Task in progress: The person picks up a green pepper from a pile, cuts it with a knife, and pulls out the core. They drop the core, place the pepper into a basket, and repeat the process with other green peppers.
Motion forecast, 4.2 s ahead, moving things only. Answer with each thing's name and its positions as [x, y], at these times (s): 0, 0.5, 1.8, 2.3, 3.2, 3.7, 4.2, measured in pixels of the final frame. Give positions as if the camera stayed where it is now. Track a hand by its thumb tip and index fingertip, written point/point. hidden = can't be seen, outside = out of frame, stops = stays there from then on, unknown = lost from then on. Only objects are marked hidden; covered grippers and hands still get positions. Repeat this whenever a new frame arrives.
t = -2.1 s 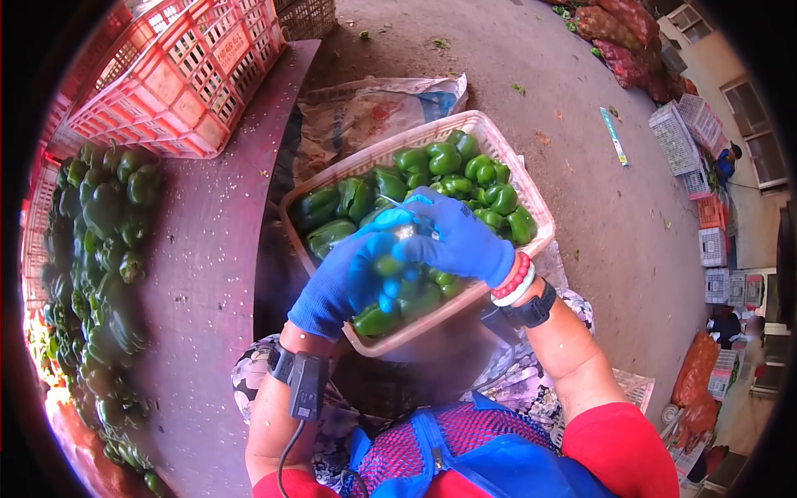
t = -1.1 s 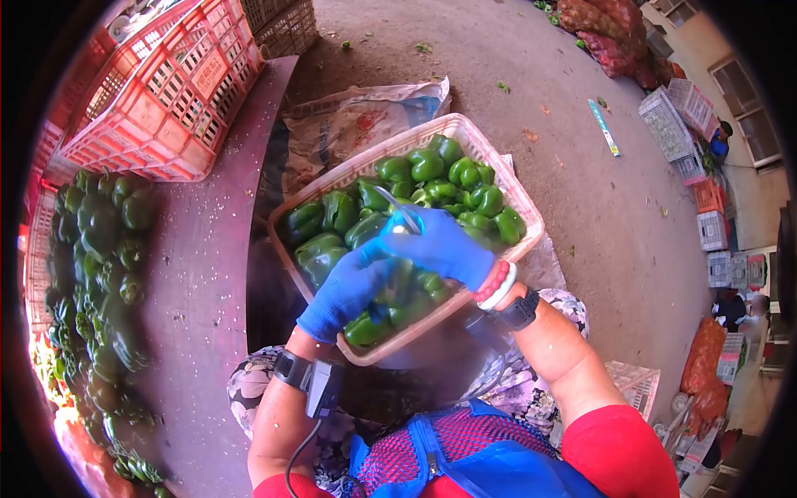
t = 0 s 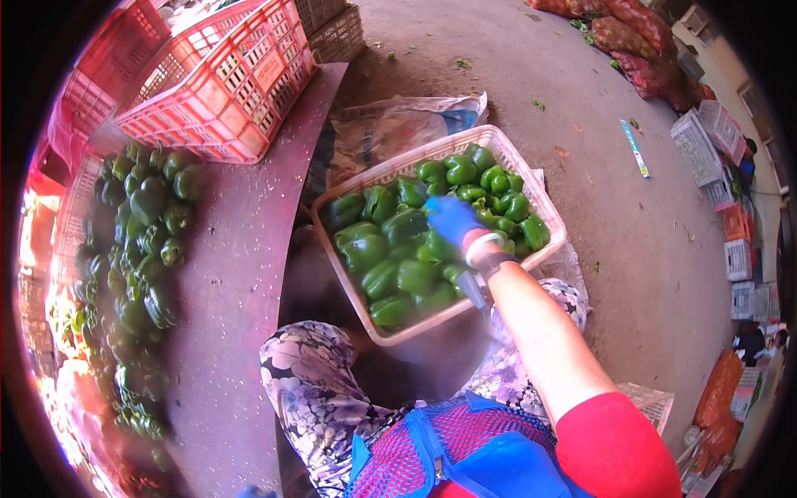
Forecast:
curved knife with wooden handle: hidden hidden [353, 220] [406, 216] [390, 234] [398, 223] [406, 211]
large green pepper: hidden hidden [213, 267] [366, 224] [356, 198] [364, 208] [350, 210]
left hand: [264, 484]/[261, 486] [243, 421]/[242, 424] [202, 273]/[203, 250] [352, 244]/[369, 222] [360, 218]/[343, 187] [380, 229]/[332, 186] [349, 231]/[337, 201]
right hand: [433, 209]/[432, 198] [476, 207]/[485, 199] [340, 238]/[336, 207] [379, 256]/[363, 187] [382, 236]/[396, 173] [382, 246]/[390, 198] [377, 239]/[375, 187]

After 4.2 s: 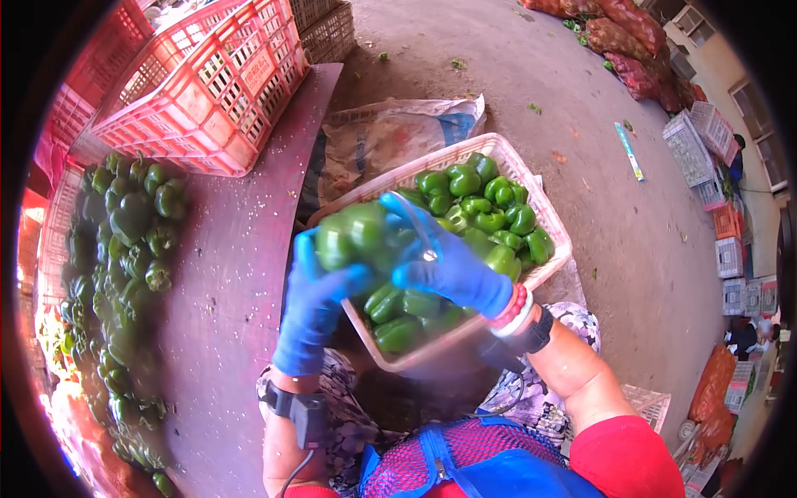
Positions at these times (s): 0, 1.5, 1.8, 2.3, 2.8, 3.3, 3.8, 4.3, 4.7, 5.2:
curved knife with wooden handle: [426, 244] hidden [471, 206] [405, 230] [420, 232] [430, 214] [436, 204] [420, 205] [441, 200] [440, 192]
large green pepper: [361, 243] [322, 234] [338, 234] [369, 237] [391, 258] [409, 255] [414, 237] [411, 233] [418, 231] [416, 228]
left hand: [362, 269]/[344, 229] [312, 238]/[310, 198] [340, 243]/[326, 203] [358, 253]/[344, 200] [386, 262]/[364, 237] [410, 273]/[391, 250] [396, 254]/[380, 241] [409, 270]/[396, 250] [406, 256]/[400, 243] [408, 249]/[395, 238]
right hand: [395, 279]/[388, 213] [460, 214]/[470, 195] [459, 223]/[475, 204] [383, 251]/[383, 246] [404, 293]/[401, 231] [428, 256]/[403, 241] [418, 256]/[402, 243] [398, 254]/[404, 229] [425, 237]/[415, 244] [423, 228]/[408, 228]

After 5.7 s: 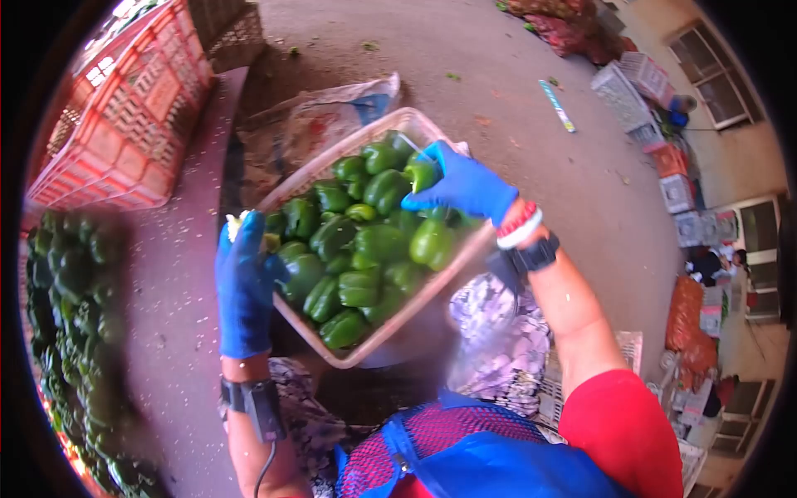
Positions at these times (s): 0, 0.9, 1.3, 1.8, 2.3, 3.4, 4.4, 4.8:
curved knife with wooden handle: [418, 151] [466, 181] [461, 195] [419, 194] [336, 197] [343, 205] [340, 257] [349, 231]
large green pepper: [239, 229] [285, 231] [280, 239] [301, 262] [301, 236] [321, 246] [333, 298] [333, 272]
left hand: [268, 235]/[260, 208] [299, 224]/[299, 228] [256, 217]/[291, 216] [272, 228]/[329, 239] [315, 239]/[321, 231] [333, 255]/[324, 245] [346, 313]/[349, 314] [353, 293]/[351, 280]
right hand: [412, 201]/[421, 161] [472, 205]/[479, 187] [459, 214]/[466, 206] [323, 272]/[288, 238] [316, 223]/[314, 220] [328, 224]/[322, 233] [344, 291]/[339, 291] [336, 254]/[347, 268]

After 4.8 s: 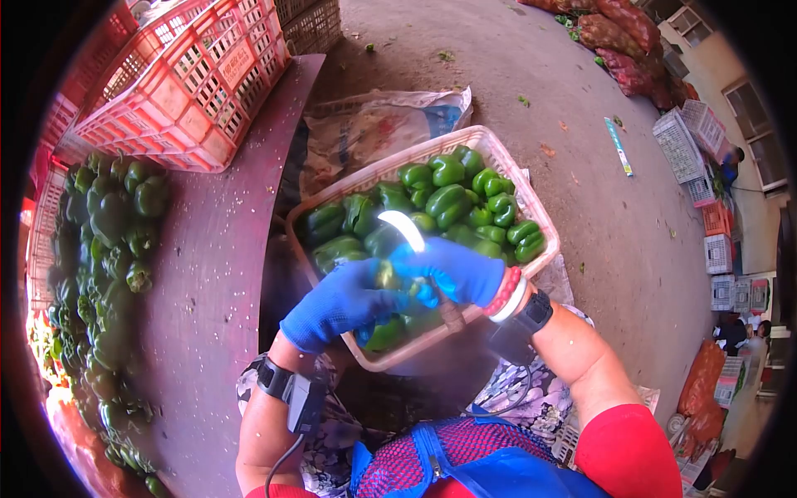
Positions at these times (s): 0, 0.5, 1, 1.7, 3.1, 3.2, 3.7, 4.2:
curved knife with wooden handle: [413, 239] [471, 181] [463, 204] [364, 222] [438, 195] [454, 180] [406, 229] [388, 223]
large green pepper: [390, 276] [201, 373] hidden hidden hidden hidden hidden hidden
small green pepper: [139, 276] [139, 276] [139, 276] [142, 286] [380, 224] [333, 217] [396, 240] [391, 250]
left hand: [407, 301]/[407, 288] [202, 397]/[218, 372] [226, 479]/[233, 487] [143, 284]/[135, 277] [342, 215]/[336, 221] [318, 205]/[328, 209] [370, 235]/[387, 229] [374, 233]/[374, 238]
right hand: [396, 259]/[404, 275] [452, 205]/[456, 208] [439, 186]/[437, 194] [351, 241]/[344, 242] [417, 200]/[399, 206] [438, 189]/[420, 196] [392, 259]/[393, 220] [378, 261]/[394, 237]

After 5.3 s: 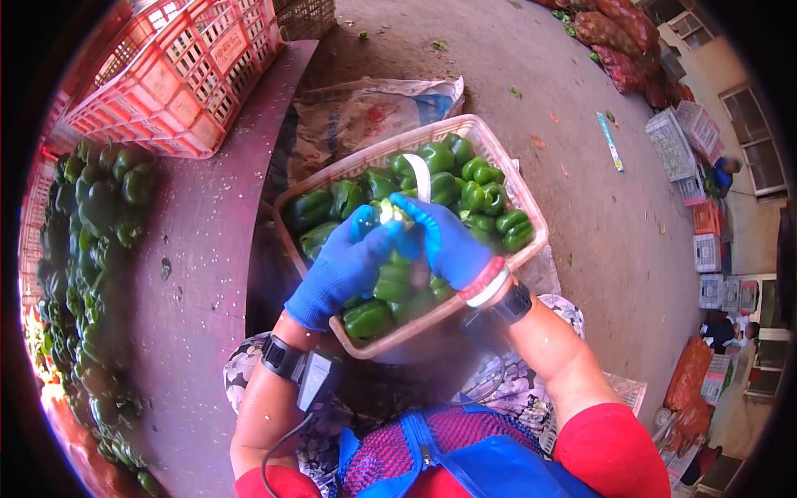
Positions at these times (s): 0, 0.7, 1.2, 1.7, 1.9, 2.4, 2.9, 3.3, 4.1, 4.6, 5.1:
curved knife with wooden handle: [423, 189] [427, 191] [420, 209] [429, 205] [425, 209] [445, 190] [430, 180] [493, 185] [474, 199] [483, 191] [401, 195]
small green pepper: [394, 215] [383, 220] [393, 237] [406, 226] [398, 227] [393, 233] [404, 251] [373, 218] hidden hidden hidden
green bell pepper: [107, 291] [107, 291] [107, 291] [107, 291] [107, 291] [107, 291] [107, 291] [107, 291] [107, 291] [107, 291] [128, 259]
left hand: [401, 222]/[399, 231] [399, 233]/[402, 240] [409, 257]/[396, 253] [404, 251]/[407, 249] [392, 245]/[395, 249] [398, 244]/[399, 244] [410, 261]/[399, 250] [380, 229]/[365, 224] outside [131, 278]/[130, 281] [129, 238]/[125, 238]
right hand: [401, 201]/[392, 220] [396, 212]/[396, 210] [400, 222]/[396, 258] [414, 247]/[403, 231] [402, 242]/[398, 210] [419, 223]/[424, 202] [429, 207]/[436, 198] [472, 199]/[473, 192] [468, 224]/[476, 216] [465, 165]/[457, 177] [383, 202]/[382, 206]

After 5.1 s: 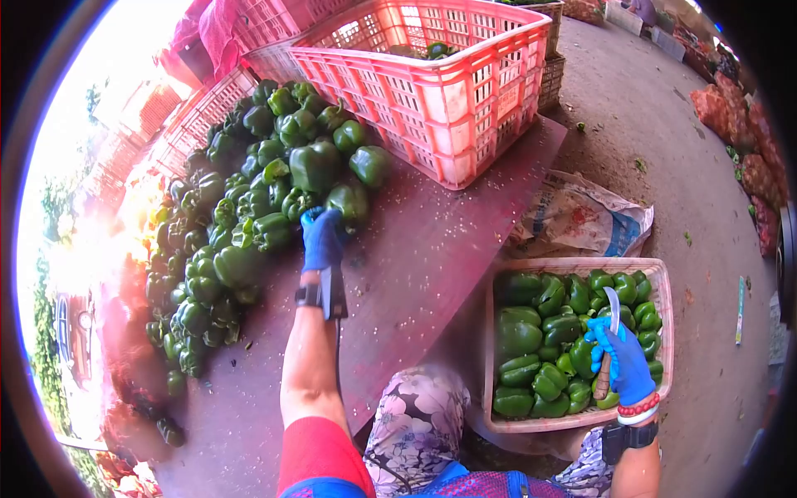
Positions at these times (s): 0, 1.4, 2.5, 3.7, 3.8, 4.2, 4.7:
curved knife with wooden handle: [613, 326] [635, 322] [675, 334] [666, 336] hidden hidden hidden
green bell pepper: [316, 222] [604, 314] [637, 328] [634, 342] [632, 337] [594, 283] [571, 280]
left hand: [337, 210]/[329, 205] [607, 330]/[612, 293] [611, 335]/[609, 342] [617, 364]/[614, 360] [618, 355]/[613, 347] [545, 247]/[547, 254] [530, 248]/[538, 248]
right hand: [602, 327]/[592, 325] [597, 337]/[620, 307] [650, 351]/[658, 316] [637, 352]/[629, 333] [647, 336]/[631, 325] [593, 290]/[599, 269] [573, 297]/[577, 266]

